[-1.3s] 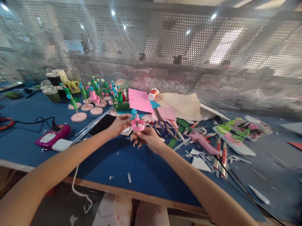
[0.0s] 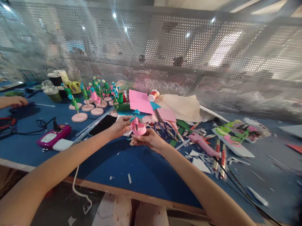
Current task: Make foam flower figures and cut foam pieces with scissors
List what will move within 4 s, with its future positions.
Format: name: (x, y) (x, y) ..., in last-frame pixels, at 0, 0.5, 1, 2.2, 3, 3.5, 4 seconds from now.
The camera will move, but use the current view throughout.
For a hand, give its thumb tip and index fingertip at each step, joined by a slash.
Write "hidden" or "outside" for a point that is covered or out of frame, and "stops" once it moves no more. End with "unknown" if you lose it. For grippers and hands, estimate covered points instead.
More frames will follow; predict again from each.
left hand: (135, 121)/(135, 120) (137, 125)/(139, 122) (139, 122)/(138, 122) (141, 127)/(141, 123) (140, 129)/(139, 112) (140, 132)/(142, 117) (140, 132)/(141, 118)

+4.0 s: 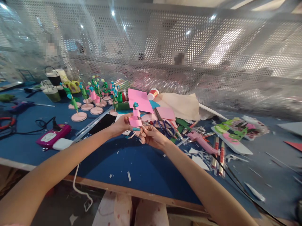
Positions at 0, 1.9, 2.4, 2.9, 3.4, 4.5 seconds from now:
pink foam flower figure with blue top: (136, 119) (140, 114) (140, 113) (131, 123) (135, 123) (137, 126)
left hand: (139, 131)/(141, 117) (138, 126)/(140, 124) (137, 123)/(138, 124) (129, 122)/(137, 117) (135, 121)/(135, 117) (139, 124)/(138, 120)

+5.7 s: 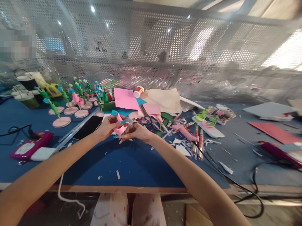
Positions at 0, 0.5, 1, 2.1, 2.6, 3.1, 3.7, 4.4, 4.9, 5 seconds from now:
right hand: (122, 138)/(126, 138) (120, 138)/(121, 137) (124, 139)/(123, 140) (121, 139)/(119, 138) (124, 138)/(126, 140) (120, 138)/(124, 134) (118, 138)/(124, 134) (118, 137)/(123, 135) (120, 138)/(123, 139) (120, 139)/(123, 136)

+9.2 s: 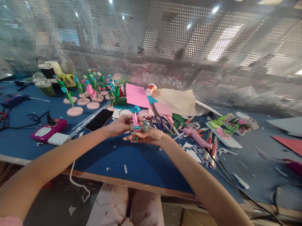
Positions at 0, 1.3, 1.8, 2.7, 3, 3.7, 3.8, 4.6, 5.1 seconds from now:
pink foam flower figure with blue top: (135, 121) (123, 109) (128, 110) (136, 105) (135, 105) (131, 103) stops
left hand: (138, 128)/(142, 121) (130, 111)/(126, 106) (133, 116)/(134, 105) (139, 112)/(142, 99) (139, 112)/(141, 101) (138, 106)/(139, 99) (139, 106)/(140, 98) (138, 108)/(136, 105) (138, 106)/(136, 102)
right hand: (136, 135)/(132, 135) (123, 120)/(127, 120) (128, 125)/(128, 121) (136, 118)/(136, 117) (132, 119)/(134, 116) (128, 116)/(130, 116) (128, 116)/(130, 116) (132, 116)/(132, 115) (134, 112)/(134, 114)

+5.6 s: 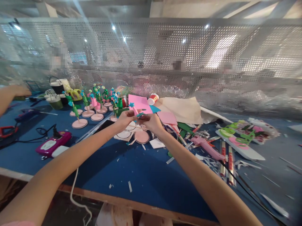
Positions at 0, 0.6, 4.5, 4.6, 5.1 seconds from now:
left hand: (141, 117)/(141, 112) (139, 113)/(141, 109) (138, 109)/(139, 107) (137, 110)/(138, 106) (137, 113)/(134, 111)
right hand: (135, 122)/(135, 120) (135, 121)/(135, 120) (132, 128)/(132, 128) (133, 128)/(132, 128) (133, 127)/(135, 128)

